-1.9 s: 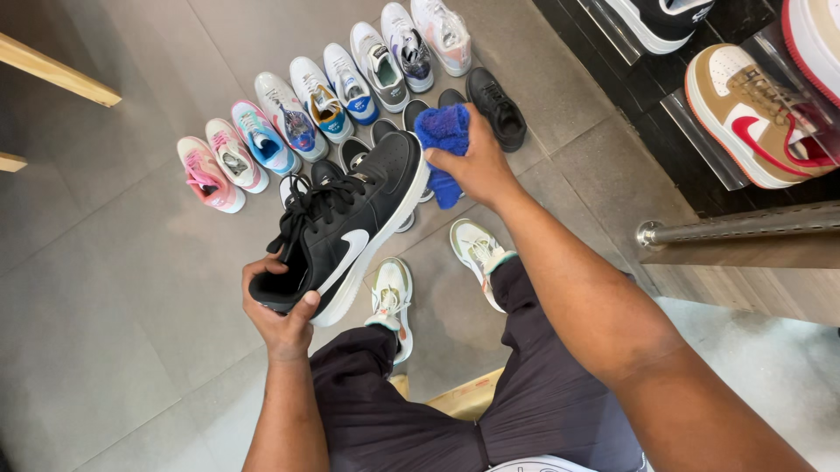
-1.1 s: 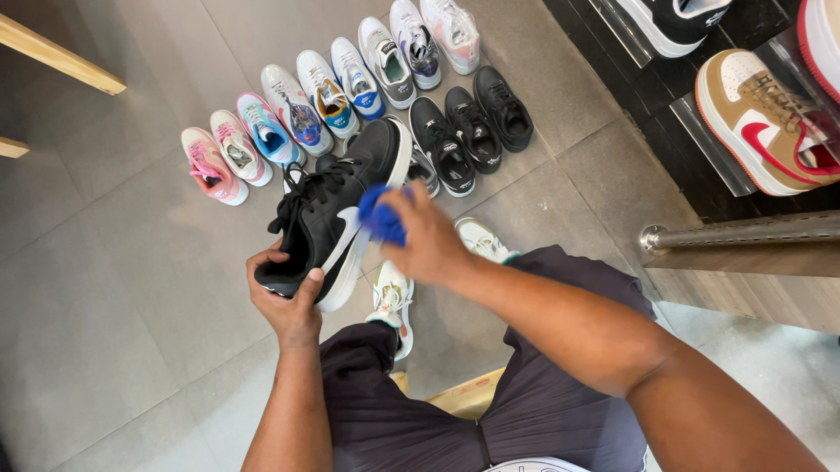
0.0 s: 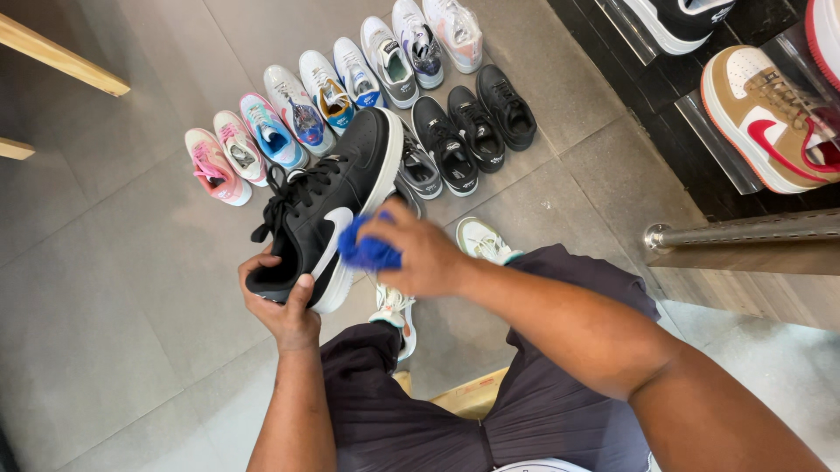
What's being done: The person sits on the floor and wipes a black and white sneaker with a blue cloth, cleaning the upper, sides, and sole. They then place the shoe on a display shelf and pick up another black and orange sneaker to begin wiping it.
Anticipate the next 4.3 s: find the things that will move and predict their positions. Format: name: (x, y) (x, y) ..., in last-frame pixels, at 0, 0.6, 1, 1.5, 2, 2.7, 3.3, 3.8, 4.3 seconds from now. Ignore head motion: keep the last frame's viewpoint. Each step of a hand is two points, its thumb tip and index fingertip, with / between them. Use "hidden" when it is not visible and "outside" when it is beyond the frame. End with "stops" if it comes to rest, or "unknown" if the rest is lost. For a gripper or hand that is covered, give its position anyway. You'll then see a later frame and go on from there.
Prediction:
black sneaker with white swoosh: (329, 210) (328, 204) (328, 205) (354, 221) (340, 209) (337, 209) (362, 226) (349, 209) (354, 217)
blue cloth: (367, 245) (401, 179) (406, 180) (471, 131) (389, 211) (394, 197) (469, 141) (430, 178) (465, 142)
left hand: (310, 282)/(274, 273) (302, 282)/(275, 273) (304, 278)/(272, 269) (327, 288)/(289, 270) (328, 273)/(290, 268) (324, 274)/(287, 270) (333, 291)/(296, 269) (333, 274)/(296, 266) (334, 280)/(294, 266)
right hand: (381, 278)/(363, 248) (399, 214)/(405, 180) (402, 214)/(409, 179) (464, 149)/(476, 116) (396, 246)/(391, 210) (395, 236)/(398, 202) (465, 162)/(470, 129) (424, 202)/(437, 167) (457, 165)/(472, 123)

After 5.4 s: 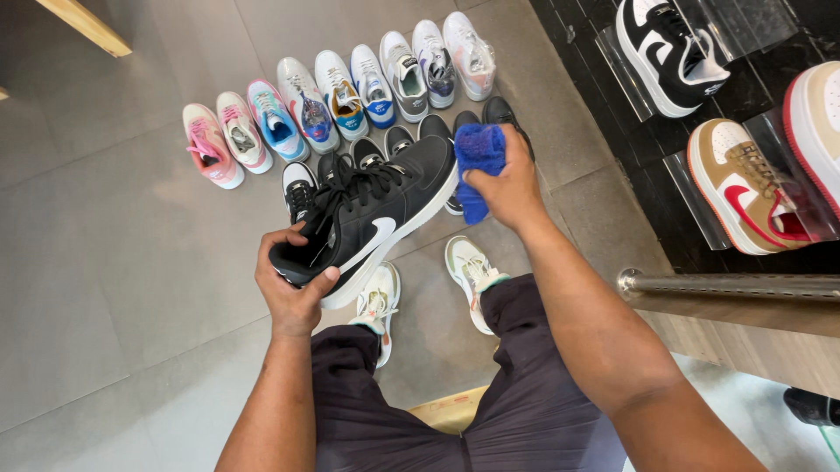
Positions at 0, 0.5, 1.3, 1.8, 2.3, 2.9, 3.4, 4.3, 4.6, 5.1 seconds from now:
black sneaker with white swoosh: (367, 218) (347, 201) (351, 198) (381, 226) (349, 194) (357, 189) (361, 189) (367, 184) (351, 187) (354, 188)
blue cloth: (478, 161) (374, 277) (386, 239) (488, 163) (394, 223) (419, 205) (418, 203) (421, 192) (383, 251) (384, 247)
left hand: (333, 274)/(296, 254) (327, 258)/(287, 249) (331, 258)/(291, 251) (351, 276)/(312, 253) (319, 252)/(293, 249) (337, 253)/(307, 248) (340, 260)/(306, 251) (347, 261)/(310, 251) (333, 256)/(300, 250) (339, 254)/(306, 248)
right hand: (470, 183)/(486, 148) (384, 312)/(366, 272) (385, 274)/(386, 236) (480, 180)/(486, 148) (393, 252)/(394, 212) (412, 227)/(416, 192) (412, 225)/(420, 187) (415, 214)/(426, 179) (386, 279)/(376, 241) (387, 276)/(379, 238)

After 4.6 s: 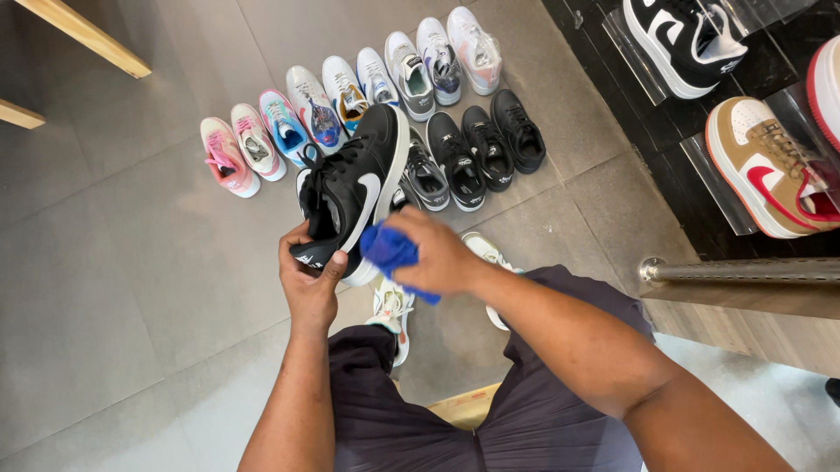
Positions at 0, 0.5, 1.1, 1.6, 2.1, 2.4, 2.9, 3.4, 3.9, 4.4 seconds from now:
black sneaker with white swoosh: (357, 191) (360, 192) (363, 190) (351, 194) (360, 189) (357, 190) (359, 191) (360, 194) (395, 252) (390, 249)
blue cloth: (391, 253) (392, 248) (413, 212) (380, 276) (382, 282) (435, 188) (398, 230) (420, 233) (438, 221) (413, 199)
left hand: (342, 260)/(311, 255) (348, 258)/(317, 253) (349, 257)/(318, 251) (343, 257)/(312, 254) (354, 257)/(321, 255) (344, 257)/(313, 252) (343, 261)/(315, 257) (351, 257)/(328, 240) (405, 298)/(393, 259) (404, 306)/(413, 307)
right hand: (396, 280)/(384, 244) (397, 278)/(386, 240) (409, 233)/(418, 194) (390, 308)/(373, 269) (388, 315)/(373, 265) (424, 211)/(429, 175) (404, 267)/(395, 226) (409, 240)/(412, 209) (437, 245)/(417, 217) (426, 227)/(402, 196)

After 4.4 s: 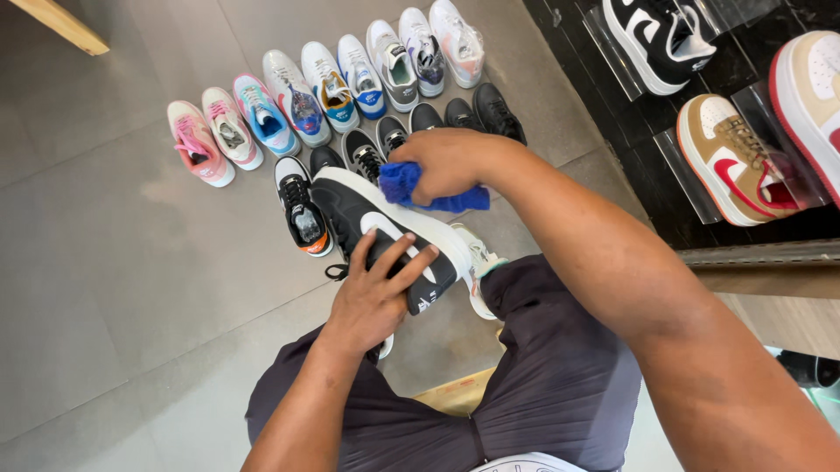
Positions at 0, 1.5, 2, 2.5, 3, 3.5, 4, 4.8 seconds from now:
black sneaker with white swoosh: (386, 236) (369, 241) (337, 227) (339, 236) (364, 252) (372, 253) (371, 256) (376, 264)
blue cloth: (409, 185) (385, 192) (401, 252) (389, 258) (398, 221) (395, 197) (417, 211) (408, 209)
left hand: (400, 293)/(409, 294) (383, 275)/(367, 239) (353, 251)/(307, 213) (312, 227)/(297, 218) (339, 224)/(337, 225) (348, 217)/(351, 220) (347, 211)/(353, 218) (353, 213)/(364, 221)
right hand: (424, 213)/(397, 183) (403, 238)/(378, 195) (414, 291)/(392, 251) (406, 286)/(383, 262) (412, 259)/(389, 223) (411, 232)/(386, 197) (432, 244)/(408, 206) (423, 246)/(403, 210)

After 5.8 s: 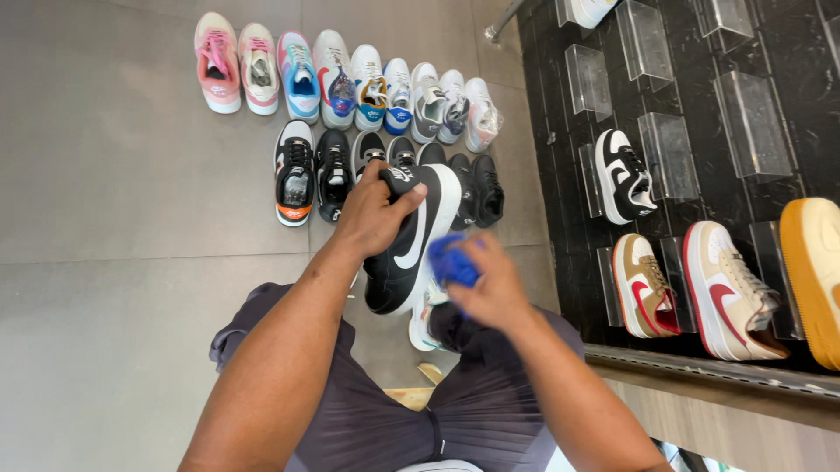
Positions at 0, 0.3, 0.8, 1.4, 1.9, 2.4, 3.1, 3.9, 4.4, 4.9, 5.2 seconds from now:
black sneaker with white swoosh: (409, 236) (408, 249) (413, 246) (414, 250) (413, 242) (405, 240) (405, 245) (410, 249) (427, 215) (428, 200) (438, 195)
blue cloth: (451, 261) (463, 222) (481, 215) (484, 220) (454, 268) (433, 285) (446, 274) (466, 227) (469, 277) (462, 287) (456, 291)
left hand: (424, 194)/(408, 205) (419, 189)/(408, 208) (426, 191)/(415, 206) (428, 190)/(418, 208) (433, 204)/(416, 216) (421, 198)/(404, 209) (414, 185)/(404, 203) (417, 193)/(408, 207) (435, 227)/(420, 177) (447, 275)/(441, 270) (450, 275)/(456, 269)
right hand: (448, 292)/(449, 258) (452, 254)/(462, 220) (468, 245)/(479, 210) (472, 251)/(484, 215) (450, 302)/(450, 264) (431, 322)/(428, 285) (441, 308)/(443, 273) (460, 265)/(463, 222) (460, 287)/(470, 260) (493, 241)/(467, 250) (490, 250)/(471, 247)

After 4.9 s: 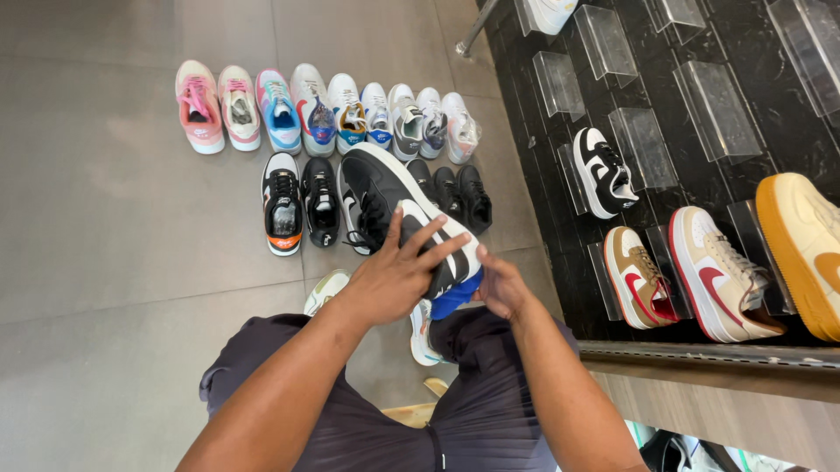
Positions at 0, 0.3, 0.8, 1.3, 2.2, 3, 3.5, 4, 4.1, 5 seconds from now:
black sneaker with white swoosh: (409, 216) (418, 211) (429, 201) (446, 184) (440, 180) (451, 183) (439, 179) (417, 179) (423, 179) (434, 185)
blue cloth: (453, 298) (447, 302) (462, 281) (510, 166) (526, 198) (517, 175) (504, 234) (480, 199) (486, 223) (514, 184)
left hand: (434, 288)/(428, 284) (437, 287)/(441, 281) (455, 285)/(455, 263) (455, 302)/(450, 277) (458, 287)/(447, 268) (459, 301)/(447, 275) (448, 292)/(437, 268) (425, 293)/(415, 272) (427, 295)/(420, 272) (439, 297)/(429, 279)
right hand: (478, 250)/(455, 261) (476, 259)/(458, 257) (489, 252)/(469, 244) (496, 188)/(503, 149) (522, 224)/(520, 189) (509, 198)/(515, 161) (506, 265)/(491, 234) (482, 246)/(467, 205) (499, 265)/(471, 227) (506, 214)/(504, 165)

